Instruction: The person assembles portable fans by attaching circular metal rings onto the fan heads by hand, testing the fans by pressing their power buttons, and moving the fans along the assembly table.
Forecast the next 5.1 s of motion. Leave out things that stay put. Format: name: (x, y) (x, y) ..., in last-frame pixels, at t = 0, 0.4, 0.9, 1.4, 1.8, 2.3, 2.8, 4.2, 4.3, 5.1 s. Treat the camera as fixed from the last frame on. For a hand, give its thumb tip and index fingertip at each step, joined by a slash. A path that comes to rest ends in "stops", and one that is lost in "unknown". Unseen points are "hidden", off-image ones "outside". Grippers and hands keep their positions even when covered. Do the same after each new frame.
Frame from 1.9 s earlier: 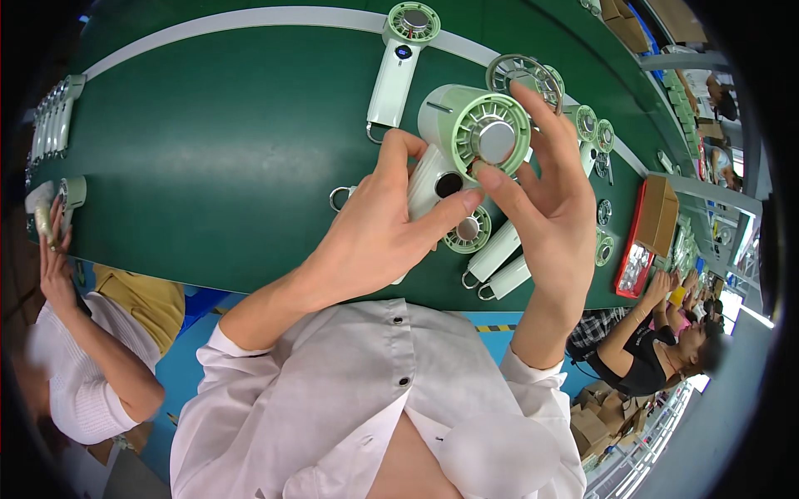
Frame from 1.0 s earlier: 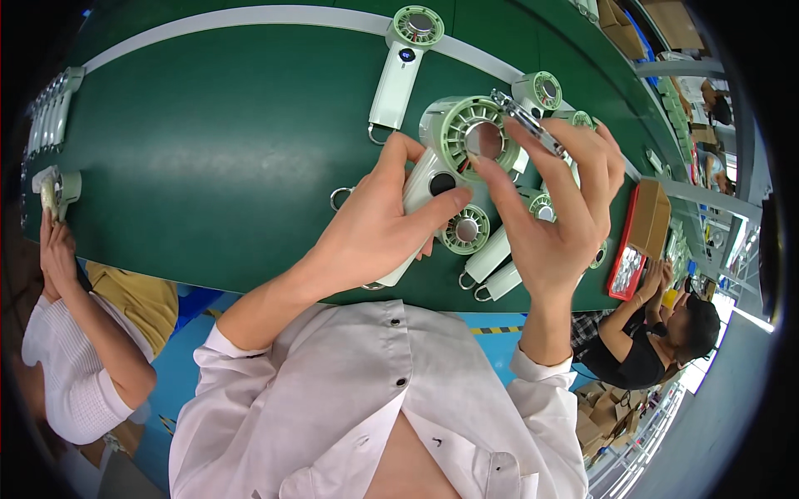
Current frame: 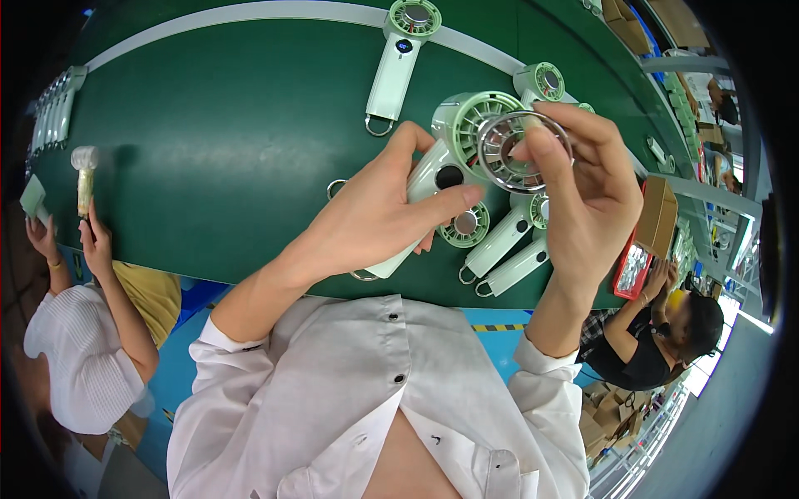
mint green handheld fan: (446, 175) (448, 183) (448, 177) (454, 178) (427, 147) (187, 92) (45, 222) stops
mint green handheld fan: (537, 90) (537, 90) (537, 90) (537, 90) (537, 90) (537, 90) (537, 90) (447, 146) (437, 143) (413, 146)
chrome spoked ring: (524, 152) (511, 162) (509, 180) (511, 176) (466, 146) (182, 55) hidden (88, 171) (88, 171) hidden
chrome spoked ring: (603, 211) (603, 211) (603, 211) (603, 211) (603, 211) (603, 211) (599, 209) (581, 126) (578, 87) (482, 62)
left hand: (480, 191)/(438, 173) (495, 205)/(440, 182) (480, 197)/(434, 184) (475, 204)/(439, 180) (433, 179)/(400, 156) (168, 77)/(175, 69) (291, 17)/(277, 19) (467, 161)/(427, 144) (460, 157)/(420, 140) (444, 160)/(409, 144)
right hand: (535, 131)/(541, 102) (507, 142)/(512, 114) (510, 153)/(517, 127) (491, 158)/(500, 90) (454, 207)/(463, 81) (617, 174)/(616, 166) (596, 218)/(600, 194) (578, 131)/(575, 99) (565, 116)/(570, 80) (448, 132)/(476, 70)

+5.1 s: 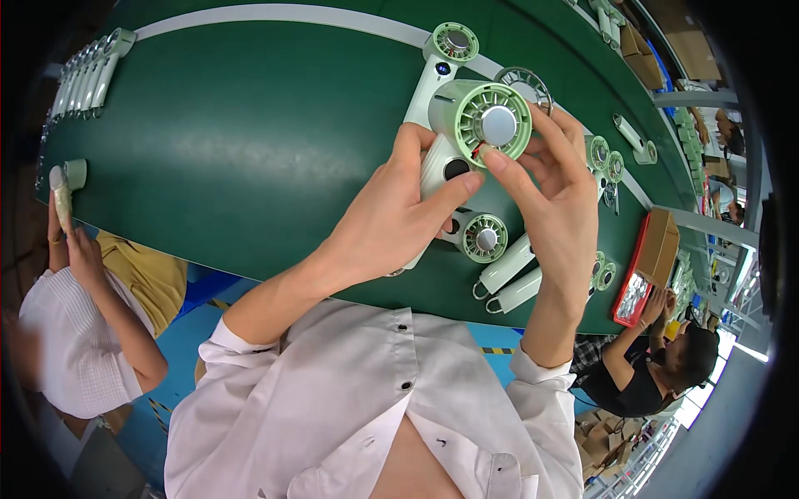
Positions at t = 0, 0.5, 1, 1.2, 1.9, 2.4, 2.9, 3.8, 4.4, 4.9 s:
mint green handheld fan: (454, 162) (459, 159) (447, 172) (448, 171) (466, 192) (474, 178) (464, 173) (439, 162) (454, 170) (446, 157)
chrome spoked ring: (522, 95) (523, 93) (608, 135) (595, 160) (519, 163) (535, 176) (507, 169) (476, 142) (501, 161) (481, 155)
left hand: (478, 179)/(444, 161) (472, 182)/(437, 159) (473, 179)/(445, 164) (478, 182)/(448, 167) (503, 212)/(461, 187) (498, 195)/(457, 187) (478, 184)/(443, 178) (460, 166)/(426, 167) (476, 187)/(436, 170) (456, 168)/(421, 170)
right hand: (485, 154)/(512, 100) (485, 157)/(514, 103) (605, 143)/(625, 108) (616, 154)/(635, 124) (529, 146)/(537, 134) (526, 151)/(550, 141) (503, 171)/(515, 95) (483, 181)/(473, 96) (464, 143)/(462, 106) (486, 155)/(471, 102)

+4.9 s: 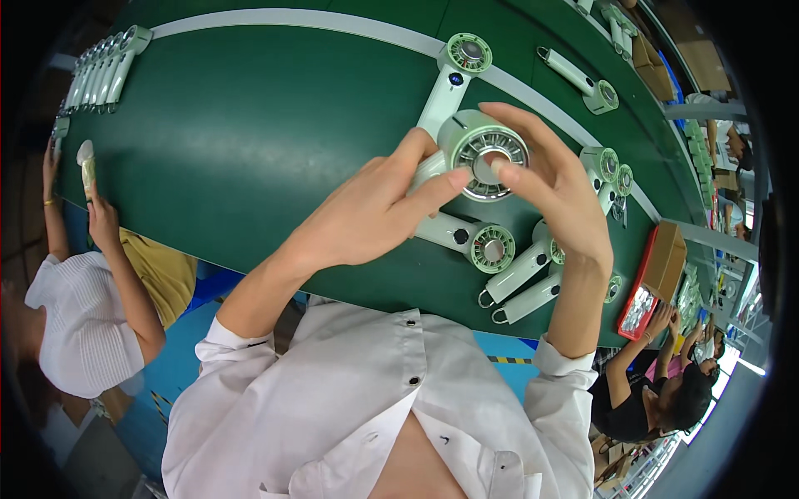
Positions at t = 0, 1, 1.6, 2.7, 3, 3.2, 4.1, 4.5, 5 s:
mint green handheld fan: (456, 165) (251, 91) (123, 138) stops
mint green handheld fan: (581, 80) (581, 80) (581, 80) (576, 125) (559, 144) (556, 147) (540, 131) (529, 134) (526, 136)
chrome spoked ring: (489, 163) (272, 52) hidden hidden hidden hidden hidden hidden hidden
left hand: (464, 175)/(432, 177) (243, 65)/(268, 80) (266, 13)/(256, 13) (562, 115)/(552, 119) (550, 145)/(539, 138) (551, 151)/(543, 144) (540, 135)/(530, 129) (532, 134)/(523, 133) (531, 136)/(520, 134)
right hand: (493, 164)/(480, 112) (595, 196)/(589, 173) (623, 250)/(617, 241) (600, 287)/(605, 285) (600, 283)/(600, 285) (605, 285)/(607, 284) stops

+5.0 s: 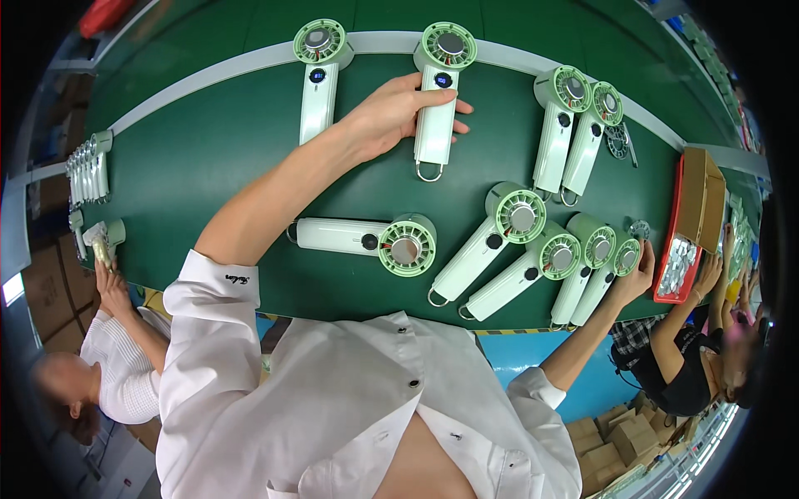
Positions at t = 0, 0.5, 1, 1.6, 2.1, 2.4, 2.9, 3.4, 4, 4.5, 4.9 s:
mint green handheld fan: (559, 127) (559, 127) (559, 127) (551, 113) (481, 114) (392, 210) (375, 220) (344, 195) (198, 153) (191, 168) (191, 168)
chrome spoked ring: (639, 228) (638, 228) (635, 235) (669, 282) (591, 217) (495, 203) (422, 192) (396, 182) (191, 117) (175, 140) (175, 140)
left hand: (455, 91)/(455, 90) (464, 85)/(447, 89) (438, 82)/(386, 82) (564, 116)/(527, 90) (516, 120)/(477, 84) (427, 227)/(393, 190) (405, 242)/(378, 207) (353, 219)/(344, 199) (179, 144)/(193, 135) (230, 99)/(218, 98) (329, 80)/(296, 95)

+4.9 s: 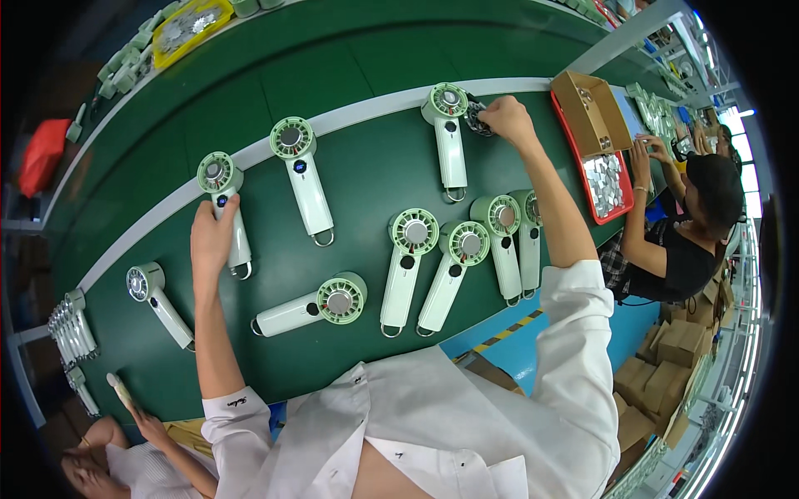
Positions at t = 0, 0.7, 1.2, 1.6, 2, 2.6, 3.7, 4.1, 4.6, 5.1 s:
mint green handheld fan: (226, 210) (233, 257) (226, 264) (238, 262) (245, 271) (253, 273) (264, 282) (254, 290) (245, 274) (179, 270)
chrome spoked ring: (478, 116) (522, 137) (451, 112) (306, 169) (255, 212) (226, 247) (231, 258) (235, 266) (243, 260) (164, 235)
left hand: (235, 197)/(217, 219) (240, 257)/(247, 234) (241, 270)/(239, 235) (256, 259)/(259, 243) (258, 264)/(262, 259) (263, 271)/(266, 266) (270, 293)/(276, 276) (268, 297)/(273, 281) (249, 285)/(257, 285) (163, 262)/(185, 263)
right hand: (480, 114)/(493, 113) (523, 131)/(515, 115) (493, 115)/(466, 110) (335, 159)/(335, 118) (276, 189)/(264, 154) (236, 218)/(225, 195) (238, 234)/(225, 223) (241, 238)/(221, 226) (251, 282)/(223, 202) (281, 272)/(262, 202)

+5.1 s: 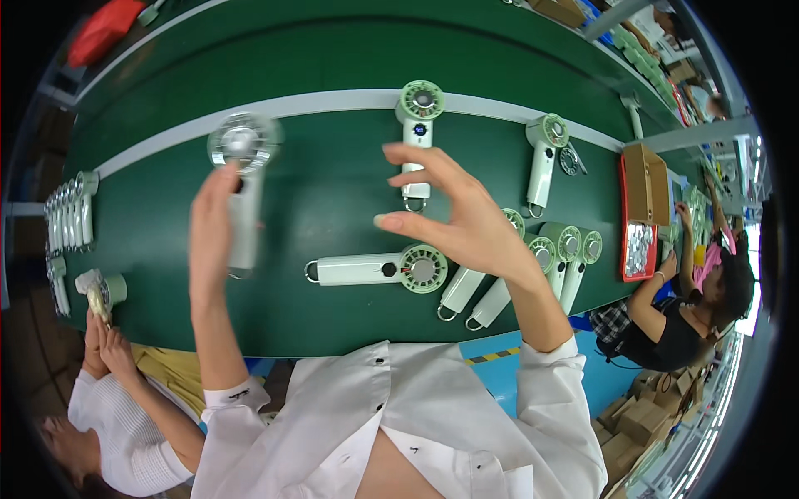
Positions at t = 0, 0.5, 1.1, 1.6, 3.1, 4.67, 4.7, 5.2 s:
mint green handheld fan: (418, 135) (418, 135) (418, 135) (405, 143) (346, 241) (339, 253) (338, 253) (335, 245)
mint green handheld fan: (243, 185) (174, 215) (187, 213) stops
chrome spoked ring: (240, 141) (160, 185) (169, 178) stops
chrome spoked ring: (571, 161) (571, 161) (563, 168) (596, 184) (400, 197) (403, 216) stops
left hand: (231, 168)/(250, 181) (181, 195)/(166, 206) (403, 148)/(366, 148) (428, 146)/(405, 139) (383, 241)/(368, 227) (398, 267)/(371, 241) (398, 267)/(371, 241) (385, 245)/(366, 243)
right hand: (392, 223)/(396, 148) (592, 193)/(591, 190) (570, 168)/(573, 164) (600, 189)/(599, 175) (380, 180)/(374, 161) (380, 199)/(370, 178) (377, 199)/(370, 177) (376, 204)/(378, 181)

